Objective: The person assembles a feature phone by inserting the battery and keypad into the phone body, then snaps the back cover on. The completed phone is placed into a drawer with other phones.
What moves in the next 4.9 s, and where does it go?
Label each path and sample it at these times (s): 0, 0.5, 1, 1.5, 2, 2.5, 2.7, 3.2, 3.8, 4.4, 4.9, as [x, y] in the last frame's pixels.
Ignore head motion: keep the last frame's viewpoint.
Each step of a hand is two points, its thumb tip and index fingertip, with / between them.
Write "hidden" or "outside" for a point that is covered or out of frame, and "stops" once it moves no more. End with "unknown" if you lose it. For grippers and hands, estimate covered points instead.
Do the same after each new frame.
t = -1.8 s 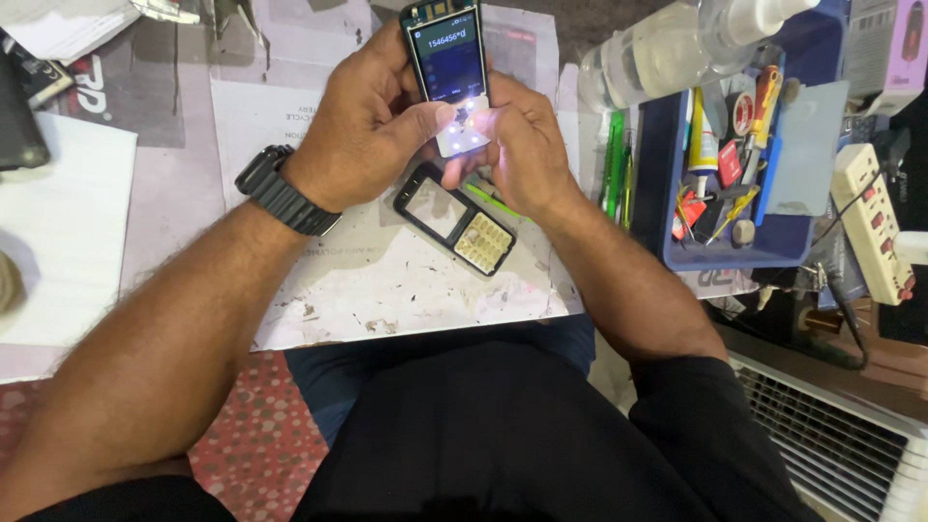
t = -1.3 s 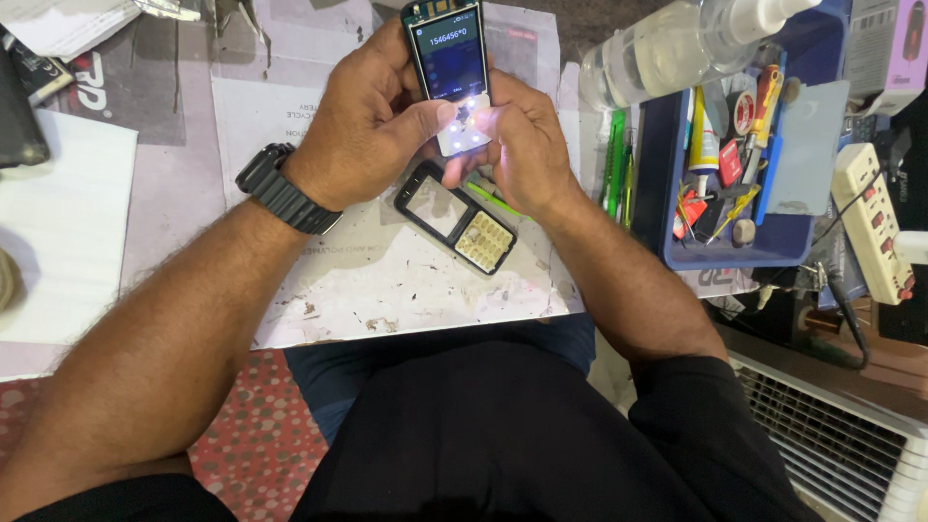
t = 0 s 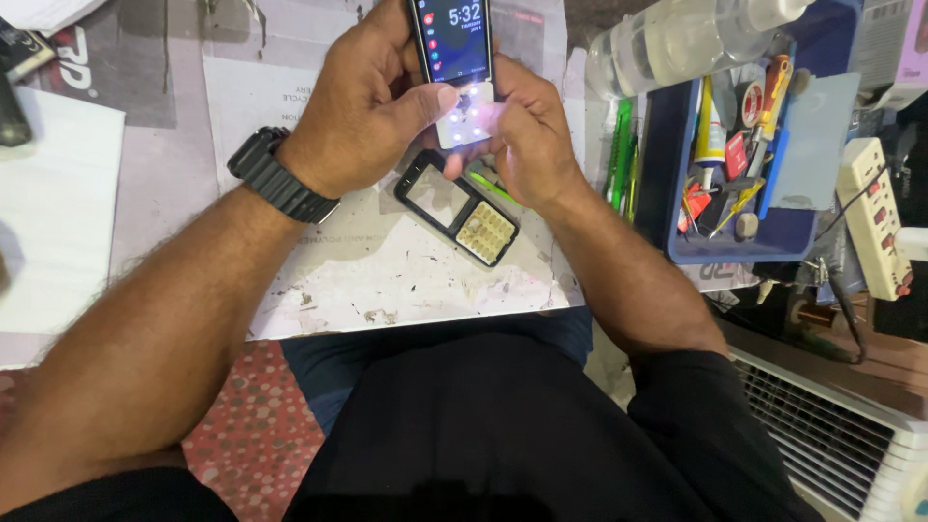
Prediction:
feature phone body with bare white keypad: [457, 64] [456, 75] [457, 78] [463, 74] [467, 60] [477, 76] [480, 79] [483, 79] [481, 66] [477, 68] [465, 64]
left hand: [446, 86]/[454, 35] [444, 89]/[452, 62] [445, 96]/[456, 72] [433, 80]/[438, 74] [431, 84]/[436, 76] [446, 81]/[425, 107] [460, 91]/[429, 108] [466, 103]/[440, 104] [467, 102]/[452, 97] [468, 102]/[459, 90] [446, 84]/[439, 73]
right hand: [485, 113]/[446, 81] [475, 112]/[445, 90] [469, 109]/[442, 85] [474, 108]/[449, 84] [483, 87]/[457, 67] [472, 115]/[462, 64] [470, 120]/[462, 62] [480, 126]/[465, 72] [477, 119]/[463, 73] [476, 122]/[459, 81] [494, 111]/[458, 69]

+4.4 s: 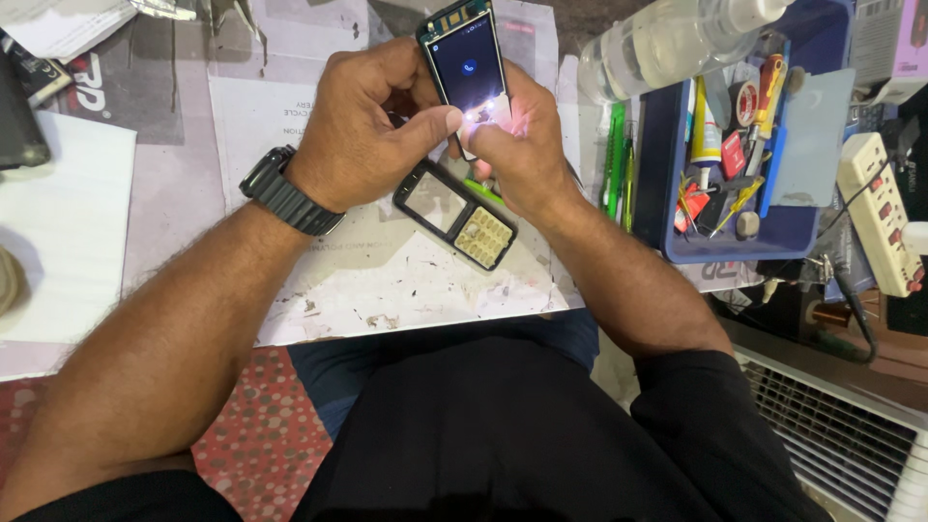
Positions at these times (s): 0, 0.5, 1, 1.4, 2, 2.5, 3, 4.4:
left hand: [461, 110]/[452, 98] [440, 93]/[433, 83] [438, 94]/[439, 79] [440, 96]/[439, 78] [440, 92]/[441, 76] [441, 94]/[437, 82] [436, 93]/[433, 77] [435, 96]/[416, 100]
right hand: [471, 129]/[453, 90] [488, 118]/[451, 78] [485, 123]/[449, 83] [480, 121]/[449, 85] [484, 120]/[447, 84] stops

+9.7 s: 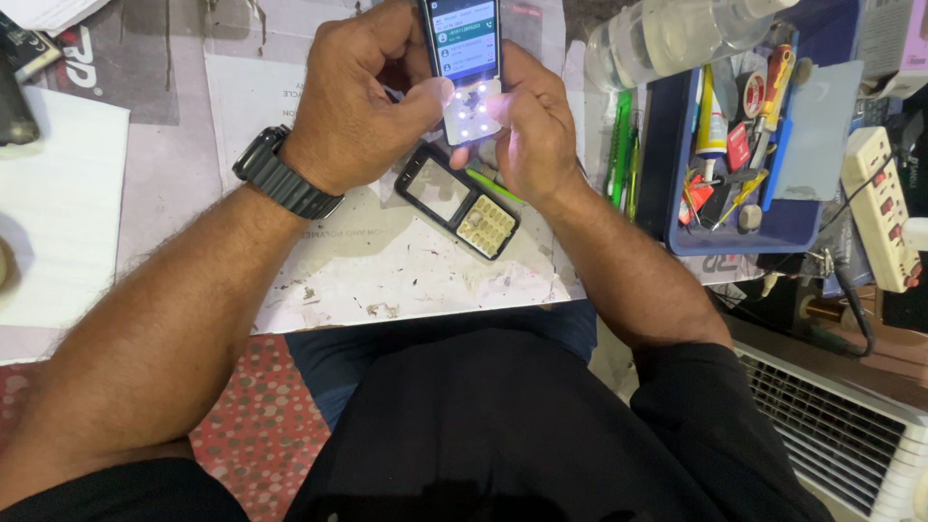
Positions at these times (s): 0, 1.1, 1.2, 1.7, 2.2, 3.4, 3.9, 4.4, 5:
feature phone body with bare white keypad: [467, 62] [463, 61] [463, 61] [465, 62] [463, 63] [462, 63] [461, 63] [458, 63] [420, 40]
left hand: [448, 77]/[444, 64] [442, 75]/[431, 77] [443, 72]/[431, 78] [440, 76]/[432, 76] [446, 76]/[446, 65] [449, 74]/[435, 71] [445, 75]/[433, 74] [432, 70]/[432, 66] [434, 66]/[450, 1]
right hand: [498, 103]/[456, 72] [497, 107]/[452, 71] [498, 108]/[453, 71] [495, 107]/[455, 74] [491, 110]/[452, 68] [488, 107]/[457, 80] [487, 108]/[458, 83] [492, 110]/[450, 75] [423, 127]/[448, 39]

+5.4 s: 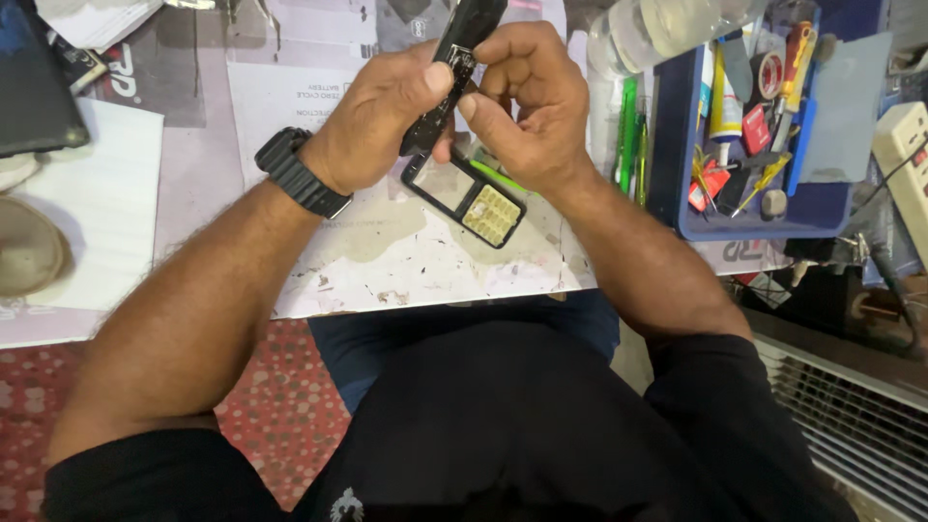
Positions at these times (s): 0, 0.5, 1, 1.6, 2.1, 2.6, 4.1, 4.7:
feature phone body with bare white keypad: [451, 70] [439, 62] [435, 56] [434, 63] [420, 78] [415, 100] [440, 88] [438, 89]
black phone battery with white print: [447, 84] [436, 82] [430, 78] [431, 81] [439, 112] [441, 98] hidden hidden
left hand: [439, 72]/[485, 74] [430, 60]/[475, 59] [417, 52]/[458, 84] [418, 53]/[456, 90] [397, 45]/[456, 71] [409, 58]/[451, 103] [432, 82]/[427, 86] [425, 72]/[416, 81]
right hand: [467, 99]/[488, 54] [461, 110]/[470, 43] [457, 105]/[471, 41] [460, 105]/[468, 46] [464, 115]/[496, 100] [464, 97]/[473, 68] [468, 74]/[459, 75] [464, 96]/[457, 85]

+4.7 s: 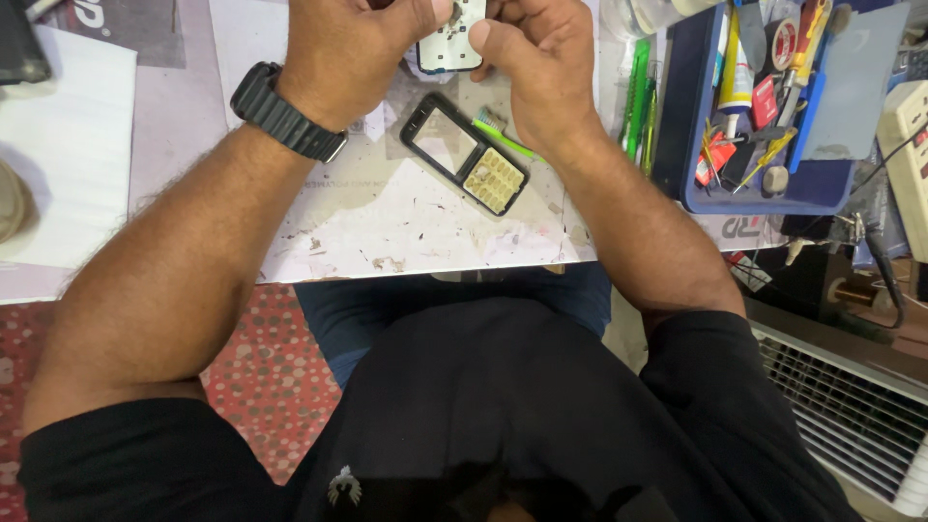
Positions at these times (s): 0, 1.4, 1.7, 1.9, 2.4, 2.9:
feature phone body with bare white keypad: [452, 23] hidden hidden [278, 21] [325, 49] [330, 59]
black phone battery with white print: hidden hidden hidden [288, 44] [329, 62] [333, 67]
right hand: [481, 34]/[475, 20] [495, 158]/[502, 150] [494, 156]/[505, 168] [499, 160]/[510, 165] [377, 90]/[347, 42] [374, 70]/[359, 28]

